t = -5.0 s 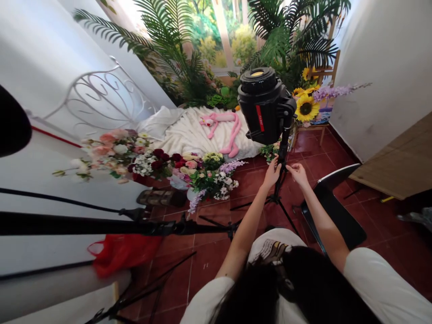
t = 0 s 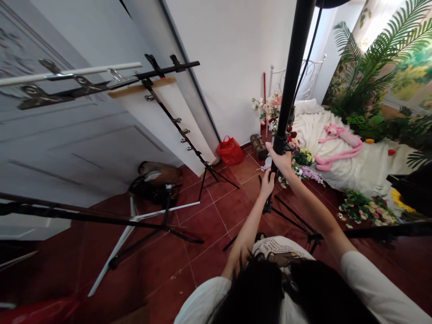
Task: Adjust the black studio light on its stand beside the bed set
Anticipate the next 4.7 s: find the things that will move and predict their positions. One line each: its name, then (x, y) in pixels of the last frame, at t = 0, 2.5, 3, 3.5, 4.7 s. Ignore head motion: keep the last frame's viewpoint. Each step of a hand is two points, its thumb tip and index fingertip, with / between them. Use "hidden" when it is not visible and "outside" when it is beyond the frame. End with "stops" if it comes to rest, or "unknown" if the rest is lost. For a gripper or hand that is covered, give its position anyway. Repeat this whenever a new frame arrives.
black studio light with red stripe on stand: (416, 191) (416, 191) (416, 191) (416, 191) outside
black studio light with round reflector on stand: (297, 54) (293, 65) (293, 64) (293, 67) (285, 115)
left hand: (274, 172)/(275, 170) (273, 171)/(275, 169) (273, 171)/(275, 169) (273, 171)/(275, 169) (386, 219)/(387, 222)
right hand: (266, 142)/(269, 148) (273, 163)/(273, 169) unknown

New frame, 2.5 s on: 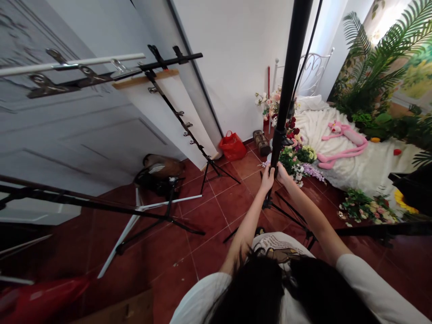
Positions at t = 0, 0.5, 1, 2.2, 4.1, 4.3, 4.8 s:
black studio light with red stripe on stand: (416, 189) (416, 189) (416, 189) outside outside outside outside
black studio light with round reflector on stand: (294, 54) (294, 53) (294, 57) (303, 112) stops
left hand: (273, 166)/(275, 165) (273, 167)/(275, 164) (273, 166)/(275, 165) (384, 219)/(386, 221) unknown

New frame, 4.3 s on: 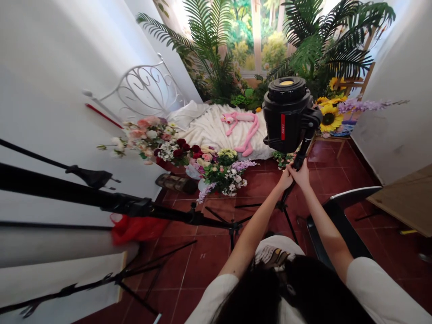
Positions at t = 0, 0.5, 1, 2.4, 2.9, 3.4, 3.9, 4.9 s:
black studio light with red stripe on stand: (288, 115) (294, 93) (300, 66) (290, 69) (290, 70) (289, 70) (289, 69) (296, 87)
left hand: (298, 167)/(298, 162) (298, 169)/(298, 165) (297, 169)/(298, 165) (297, 168)/(297, 165) (297, 168)/(296, 164) (297, 168)/(296, 165) (295, 170)/(295, 166) (180, 249)/(189, 247)
right hand: (288, 165)/(296, 159) (292, 149)/(298, 149) (294, 142)/(304, 138) (299, 179)/(305, 178) (296, 179)/(301, 176) (295, 179)/(304, 178) (293, 176)/(303, 179) unknown

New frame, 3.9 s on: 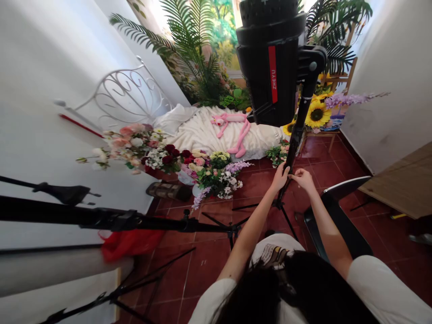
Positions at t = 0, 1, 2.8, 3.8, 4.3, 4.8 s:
black studio light with red stripe on stand: (273, 67) (282, 84) hidden hidden hidden hidden
black studio light with round reflector on stand: (54, 213) (54, 213) outside outside outside outside
left hand: (288, 167)/(287, 163) (176, 258)/(186, 255) (177, 218)/(186, 209) (177, 221)/(188, 212) (178, 220)/(186, 210) (177, 219)/(184, 210)

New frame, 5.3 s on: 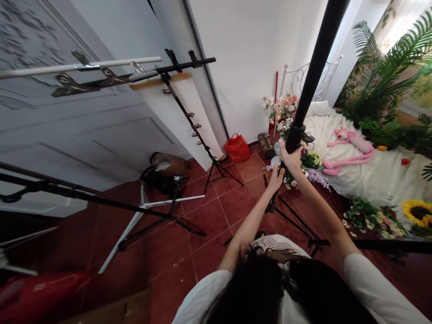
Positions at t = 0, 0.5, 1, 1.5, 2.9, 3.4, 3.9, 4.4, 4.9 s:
black studio light with round reflector on stand: (323, 50) (360, 25) (350, 42) (352, 49) (352, 43) (342, 49) (419, 75) stops
right hand: (279, 139)/(282, 148) (274, 162)/(275, 161) (279, 175)/(281, 168) (287, 176)/(283, 169) (288, 171)/(287, 172) (313, 202)/(311, 204) (363, 252)/(359, 252) (392, 289)/(385, 286) (397, 251)/(379, 249)

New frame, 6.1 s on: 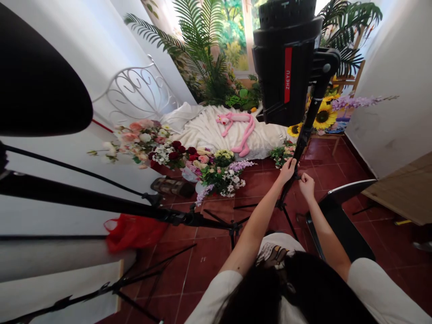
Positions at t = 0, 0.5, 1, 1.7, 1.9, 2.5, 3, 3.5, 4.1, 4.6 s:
black studio light with red stripe on stand: (288, 67) (291, 65) (296, 86) (283, 117) (281, 122) (282, 114) stops
left hand: (295, 158)/(298, 165) (297, 157)/(298, 163) (299, 164)/(295, 160) (301, 170)/(296, 161) stops
right hand: (297, 179)/(304, 183) (292, 138)/(304, 128) (291, 140)/(296, 137) (287, 162)/(291, 155) (294, 170)/(297, 164) (297, 175)/(300, 175) (299, 181)/(300, 186) (296, 177)/(299, 180) stops

